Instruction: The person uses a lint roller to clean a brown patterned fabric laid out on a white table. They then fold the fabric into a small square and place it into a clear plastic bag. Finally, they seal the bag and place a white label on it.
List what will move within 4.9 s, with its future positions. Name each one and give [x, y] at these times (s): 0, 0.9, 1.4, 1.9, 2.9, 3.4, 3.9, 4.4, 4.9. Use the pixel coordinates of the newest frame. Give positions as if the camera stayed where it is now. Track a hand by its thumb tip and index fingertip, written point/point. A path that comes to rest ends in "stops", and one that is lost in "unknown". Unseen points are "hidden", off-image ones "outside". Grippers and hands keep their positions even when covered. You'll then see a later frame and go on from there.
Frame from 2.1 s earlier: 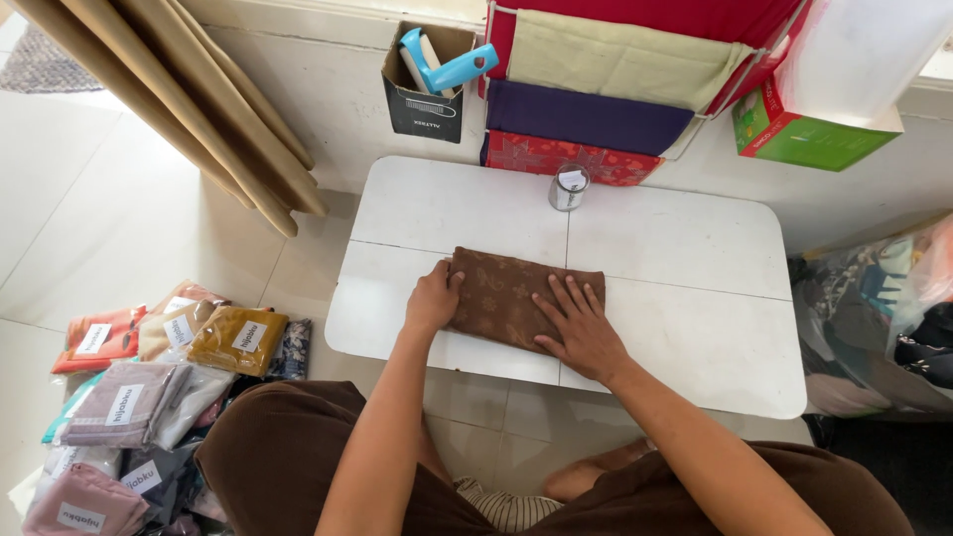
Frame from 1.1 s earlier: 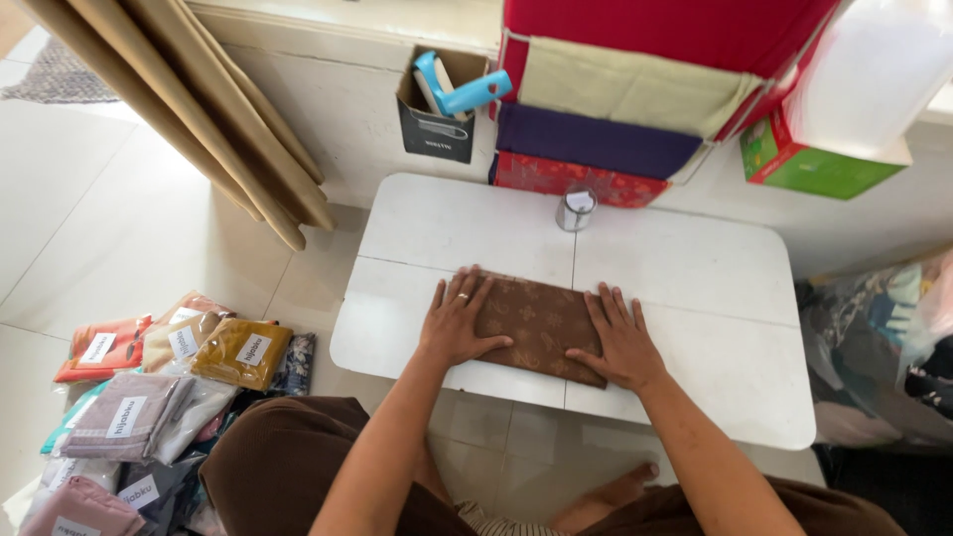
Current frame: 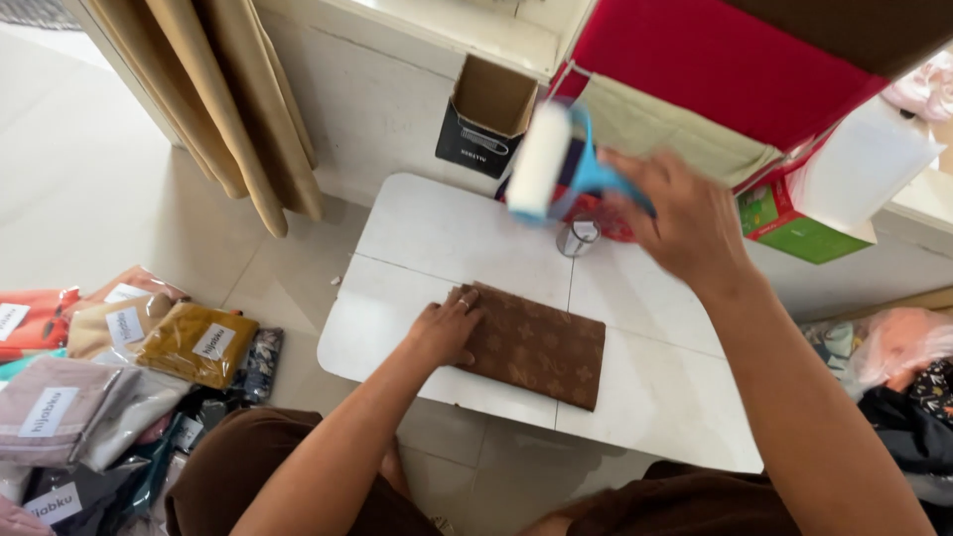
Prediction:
blue lint roller: [573, 167] [485, 321] [641, 363] [473, 344] [478, 304] [626, 363] [595, 185] [484, 96] [510, 100]
left hand: [470, 363]/[481, 310] [445, 324]/[468, 296] [450, 365]/[476, 306] [467, 296]/[477, 293] [445, 300]/[455, 274] [459, 337]/[466, 309] [487, 340]/[498, 305] [474, 319]/[495, 304] [491, 331]/[491, 288]
right hand: [612, 200]/[604, 156] [513, 329]/[498, 306] [672, 376]/[656, 356] [502, 353]/[486, 328] [503, 313]/[490, 291] [657, 376]/[640, 351] [635, 233]/[632, 186] [543, 118]/[501, 95] [597, 341]/[620, 352]

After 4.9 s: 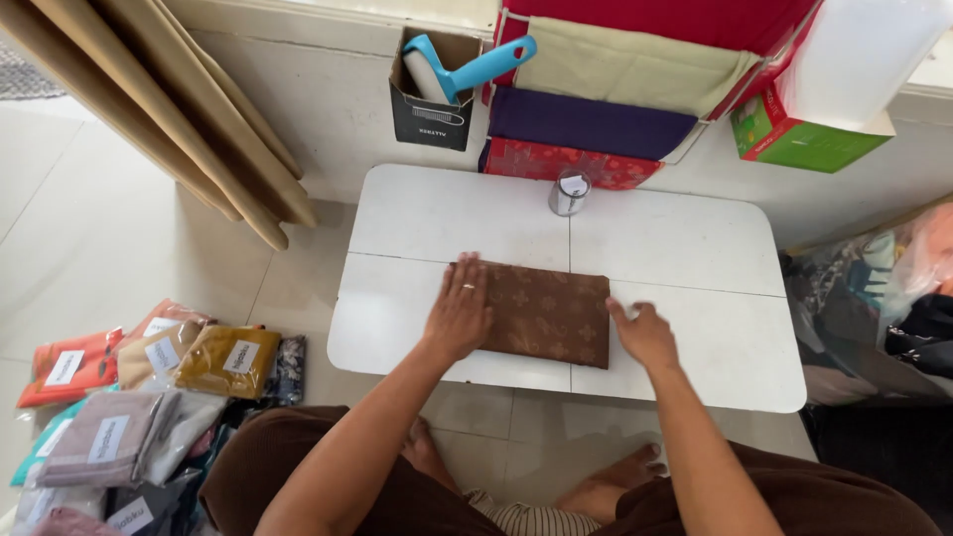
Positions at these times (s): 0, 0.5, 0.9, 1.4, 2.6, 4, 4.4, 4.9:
brown patterned fabric: [533, 313] [538, 317] [601, 336] [560, 325] [499, 309] stops
blue lint roller: [454, 73] [454, 73] [454, 73] [454, 73] [454, 73] [539, 262] [560, 344] [528, 320]
left hand: [492, 311]/[485, 268] [557, 291]/[544, 262] [572, 294]/[566, 278] [540, 323]/[512, 277] [508, 336]/[514, 314] [495, 365]/[488, 345] [482, 368]/[492, 355] [445, 309]/[456, 295]
right hand: [606, 303]/[635, 309] [603, 310]/[610, 308] [610, 305]/[620, 296] [547, 325]/[549, 289] [506, 245]/[517, 187] [546, 280]/[549, 262] [571, 378]/[576, 345] [561, 329]/[542, 313]

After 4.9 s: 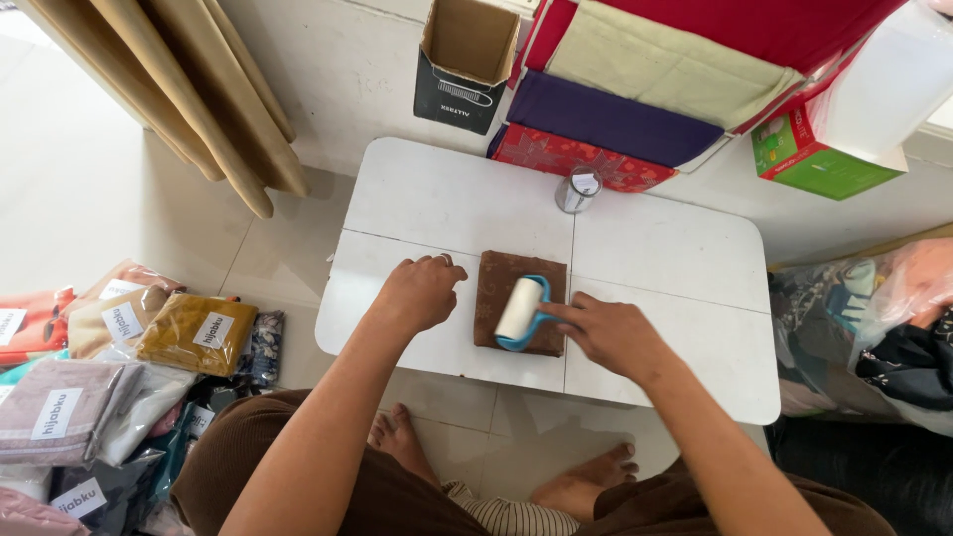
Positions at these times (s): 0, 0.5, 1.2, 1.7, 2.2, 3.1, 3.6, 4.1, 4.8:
brown patterned fabric: [509, 292] [509, 292] [509, 292] [509, 292] [509, 292] [509, 292] [509, 292] [543, 311] [576, 292]
blue lint roller: [529, 313] [545, 333] [519, 274] [555, 302] [581, 368] [516, 216] [477, 47] [493, 54] [493, 54]
left hand: [444, 294]/[455, 281] [464, 325]/[473, 319] [468, 354]/[464, 339] [469, 366]/[481, 342] [469, 359]/[482, 340] [464, 334]/[468, 326] [474, 332]/[484, 309] [502, 323]/[492, 280] [570, 362]/[611, 301]
right hand: [565, 324]/[545, 307] [577, 361]/[558, 334] [533, 304]/[531, 280] [562, 336]/[569, 308] [605, 392]/[599, 361] [546, 260]/[536, 225] [523, 88]/[496, 20] [551, 328]/[568, 314] [884, 121]/[906, 145]

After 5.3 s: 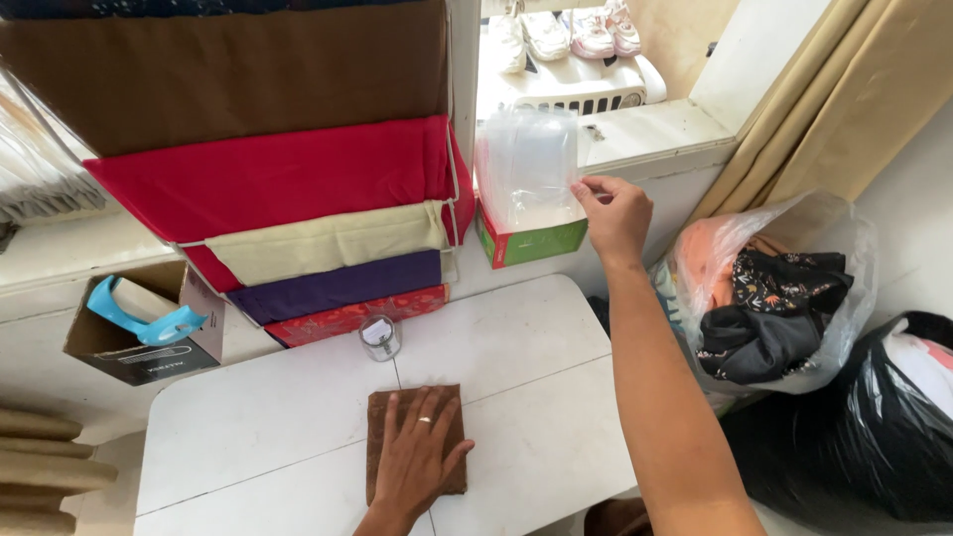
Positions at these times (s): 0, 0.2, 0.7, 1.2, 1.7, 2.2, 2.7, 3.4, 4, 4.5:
brown patterned fabric: [415, 435] [415, 435] [415, 435] [415, 435] [415, 435] [415, 435] [415, 435] [425, 414] [407, 529] [367, 458]
clear plastic bag: [543, 167] [578, 155] [739, 119] outside outside outside outside outside stops
left hand: [472, 439]/[454, 398] [475, 444]/[465, 394] [474, 454]/[465, 399] [344, 434]/[334, 400] [282, 482]/[285, 440] [205, 496]/[210, 491] outside/[264, 534] outside/[298, 505] [387, 508]/[393, 482] [328, 488]/[330, 436]
right hand: [575, 185]/[581, 182] [613, 163]/[607, 164] [798, 102]/[763, 107] [397, 400]/[396, 419] [342, 499]/[346, 360] [335, 434]/[332, 431] [397, 444]/[394, 376] [435, 412]/[452, 378] [464, 381]/[390, 391] [403, 442]/[394, 405]

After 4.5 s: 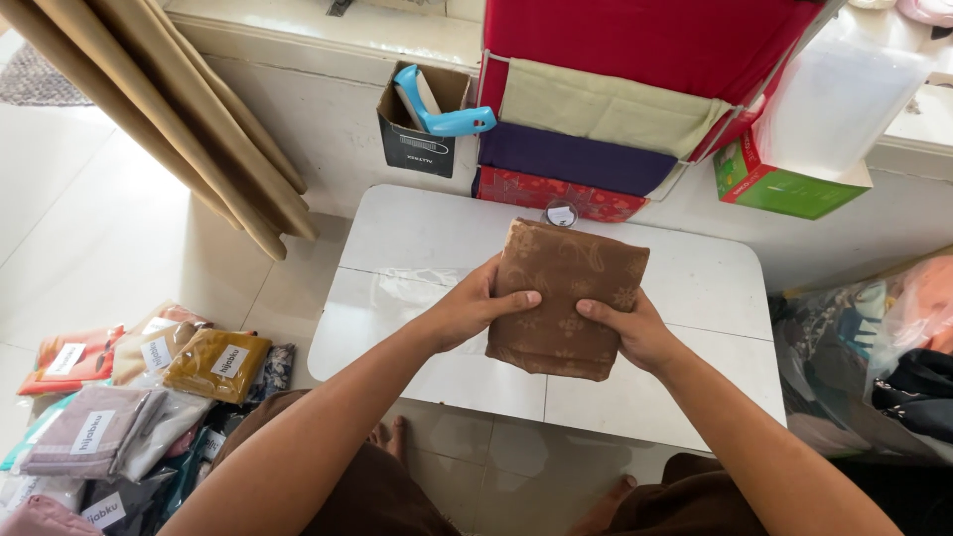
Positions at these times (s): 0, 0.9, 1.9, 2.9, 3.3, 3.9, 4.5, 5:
brown patterned fabric: [566, 298] [558, 328] [557, 365] [558, 355] [542, 337] [543, 340] [562, 360] [538, 327]
clear plastic bag: [417, 298] [417, 298] [417, 298] [509, 343] [526, 322] [506, 333] [524, 339] [538, 341]
left hand: [541, 300]/[543, 266] [537, 269]/[539, 285] [497, 336]/[494, 317] [507, 343]/[515, 336] [528, 363]/[464, 332] [519, 337]/[509, 321] [496, 327]/[545, 325] [461, 317]/[538, 307]
right hand: [581, 306]/[578, 275] [577, 356]/[581, 320] [560, 375]/[531, 339] [565, 361]/[540, 331] [548, 346]/[535, 317] [549, 352]/[546, 317] [566, 327]/[568, 321] [528, 383]/[525, 330]

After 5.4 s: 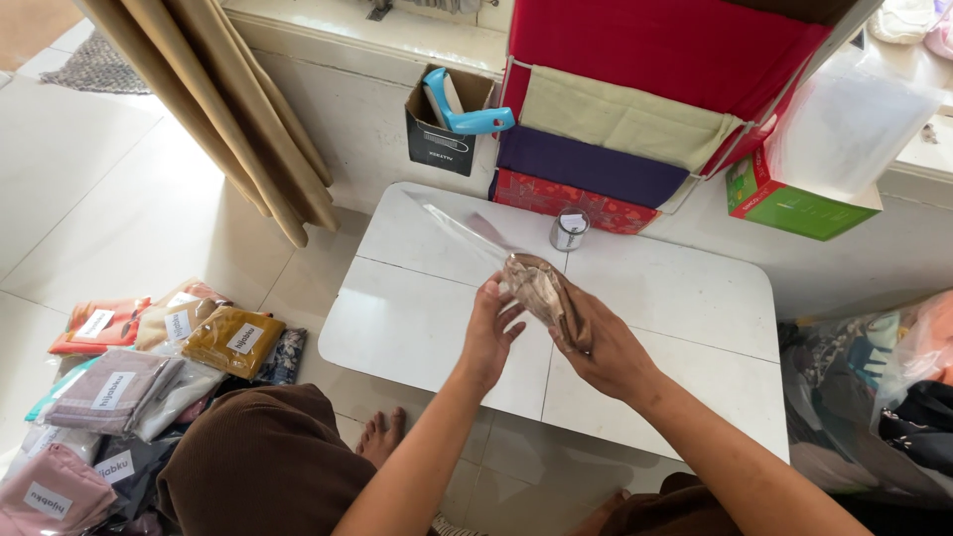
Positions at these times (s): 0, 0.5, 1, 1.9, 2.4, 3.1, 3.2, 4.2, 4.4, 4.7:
brown patterned fabric: [548, 301] [520, 336] [522, 337] [527, 312] [536, 307] [502, 292] [495, 287] [545, 327] [547, 348] [542, 343]
clear plastic bag: [503, 262] [490, 290] [505, 285] [520, 289] [533, 304] [510, 318] [503, 316] [544, 342] [542, 359] [538, 355]
left hand: [490, 283]/[501, 273] [493, 302]/[528, 303] [502, 292]/[545, 301] [486, 301]/[547, 301] [486, 311]/[537, 306] [471, 299]/[511, 283] [466, 295]/[497, 277] [535, 311]/[535, 305] [548, 323]/[544, 324] [530, 294]/[533, 310]
right hand: [543, 327]/[551, 277] [514, 406]/[518, 318] [479, 391]/[506, 303] [524, 371]/[534, 365] [550, 353]/[534, 330] [564, 386]/[541, 376] [576, 373]/[561, 363] [567, 321]/[564, 302] [571, 310]/[571, 308] [569, 315]/[567, 312]

